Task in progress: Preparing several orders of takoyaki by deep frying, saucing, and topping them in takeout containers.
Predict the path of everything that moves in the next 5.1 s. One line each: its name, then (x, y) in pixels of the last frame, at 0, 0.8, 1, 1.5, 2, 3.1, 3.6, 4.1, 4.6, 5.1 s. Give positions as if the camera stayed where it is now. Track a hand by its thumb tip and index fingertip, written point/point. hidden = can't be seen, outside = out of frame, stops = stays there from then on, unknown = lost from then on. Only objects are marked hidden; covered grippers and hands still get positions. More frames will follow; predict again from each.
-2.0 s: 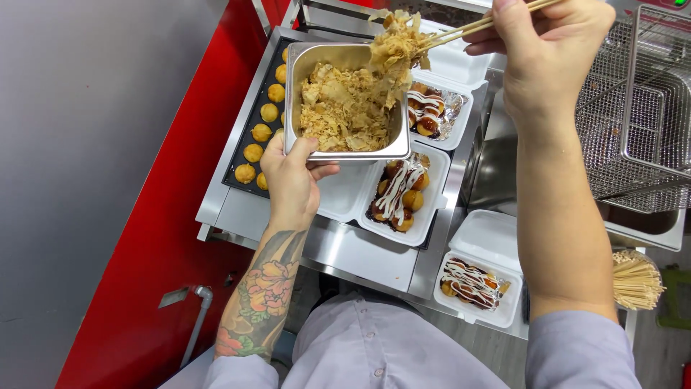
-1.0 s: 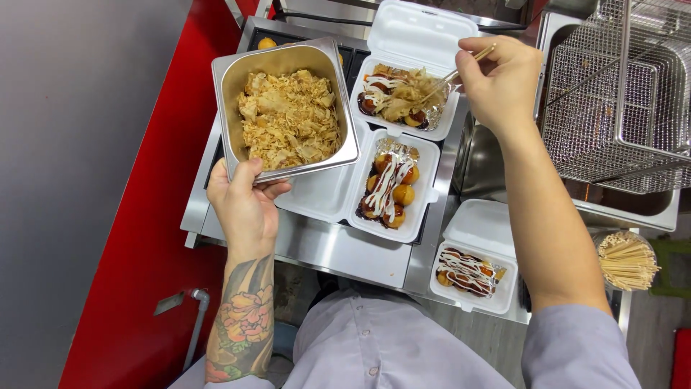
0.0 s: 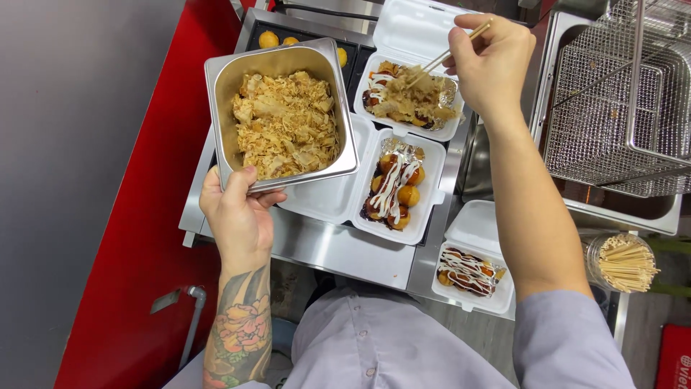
steel pan of bonito flakes: (281, 116) (290, 120) (294, 126) (317, 138) (315, 144) (319, 146) (299, 146) (287, 148) stops
pair of bamboo skewers: (447, 55) (465, 59) (486, 59) (369, 84) (377, 91) (458, 85) (470, 114) (425, 157) (445, 147) (447, 172)
left hand: (246, 167)/(246, 160) (255, 171)/(254, 165) (257, 172)/(256, 168) (283, 186)/(282, 182) (282, 187)/(281, 184) (283, 190)/(283, 184) (268, 191)/(269, 184) (257, 196)/(258, 193) (254, 198)/(256, 194) (253, 200)/(253, 196)
right hand: (456, 32)/(454, 27) (487, 34)/(483, 29) (499, 39)/(497, 29) (388, 59)/(378, 42) (384, 69)/(374, 60) (469, 60)/(457, 53) (482, 92)/(473, 87) (428, 140)/(423, 132) (462, 125)/(456, 119) (458, 156)/(451, 148)

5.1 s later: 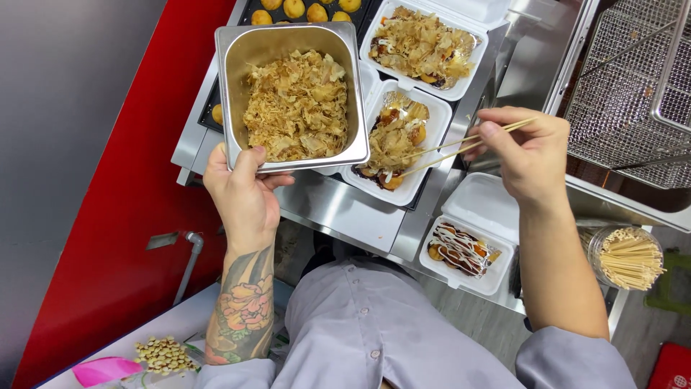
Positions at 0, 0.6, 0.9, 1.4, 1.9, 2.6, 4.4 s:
steel pan of bonito flakes: (292, 97) (295, 96) (300, 100) (316, 100) (300, 97) (296, 79) hidden
pair of bamboo skewers: (466, 144) (449, 123) (507, 104) (427, 74) (465, 116) (546, 104) (564, 7)
left hand: (255, 147)/(256, 143) (256, 147)/(258, 144) (262, 150)/(263, 144) (276, 148)/(276, 141) (264, 143)/(264, 141) (245, 134)/(245, 130) outside
right hand: (481, 127)/(475, 118) (484, 99)/(477, 91) (528, 89)/(523, 77) (459, 44)/(450, 34) (489, 96)/(486, 86) (584, 74)/(569, 72) (531, 18)/(540, 0)

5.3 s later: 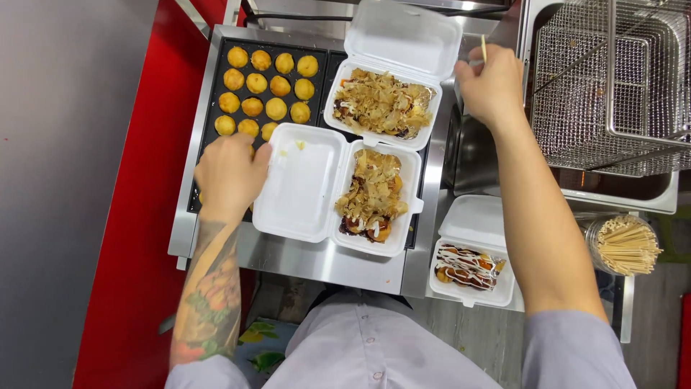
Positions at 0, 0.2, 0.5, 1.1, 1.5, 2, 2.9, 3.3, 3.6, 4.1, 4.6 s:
pair of bamboo skewers: (484, 52) (442, 132) (445, 200) (441, 212) (439, 225) (447, 178) (442, 237) (471, 98) (464, 65) (472, 67) (439, 100)
large white foam takoyaki box: (385, 95) (385, 95) (385, 95) (385, 95) (385, 95) (385, 95) (385, 95) (385, 95) (388, 99) (375, 111) (374, 103)
left hand: (273, 148)/(257, 149) (258, 188)/(248, 184) (254, 191)/(250, 183) (403, 242)/(401, 225) (403, 241)/(404, 222) (343, 239)/(315, 215) (316, 201)/(292, 168) (314, 108)/(302, 103) (332, 113)/(336, 112) (319, 119)/(321, 118) (307, 88)/(316, 90)
right hand: (454, 70)/(465, 63) (428, 143)/(428, 143) (414, 186)/(413, 185) (414, 201)/(413, 197) (417, 200)/(422, 199) (417, 159)/(419, 148) (407, 230)/(407, 211) (450, 69)/(449, 70) (448, 32)/(446, 18) (443, 55)/(444, 28) (443, 102)/(414, 67)

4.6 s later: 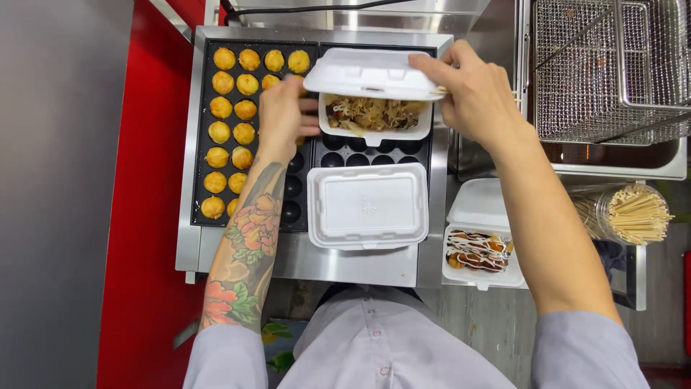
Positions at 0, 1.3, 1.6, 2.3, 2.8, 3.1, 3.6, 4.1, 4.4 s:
pair of bamboo skewers: (443, 91) (449, 122) (449, 121) (442, 126) (536, 118) (572, 273) (521, 299) (514, 306) (520, 315)
large white foam takoyaki box: (375, 97) (390, 67) (390, 70) (388, 71) (393, 81) stops
small white foam takoyaki box: (483, 249) (483, 249) (483, 249) (483, 249) (483, 249) (483, 249) (483, 249) (500, 256) (503, 261)
left hand: (303, 87)/(312, 87) (370, 96)/(319, 59) (368, 99)/(319, 64) (362, 96)/(317, 59) outside outside (467, 207)/(462, 201) (490, 218)/(498, 208) (503, 245)/(471, 215)
right hand: (447, 91)/(414, 58) (421, 97)/(432, 94) (424, 95)/(426, 95) (424, 95)/(432, 88) (525, 85)/(521, 93) (596, 243)/(571, 252) (521, 265)/(512, 264) (516, 279)/(508, 276) (523, 290)/(515, 285)

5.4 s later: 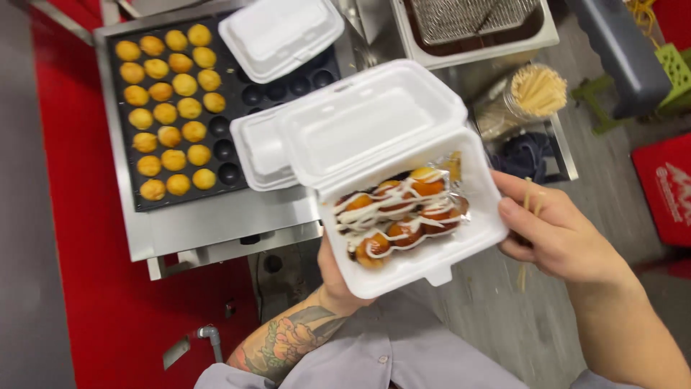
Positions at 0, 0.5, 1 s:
small white foam takoyaki box: (406, 207) (207, 121) (195, 85)
left hand: (342, 213)/(386, 191) (124, 165)/(150, 114) (114, 115)/(140, 66)

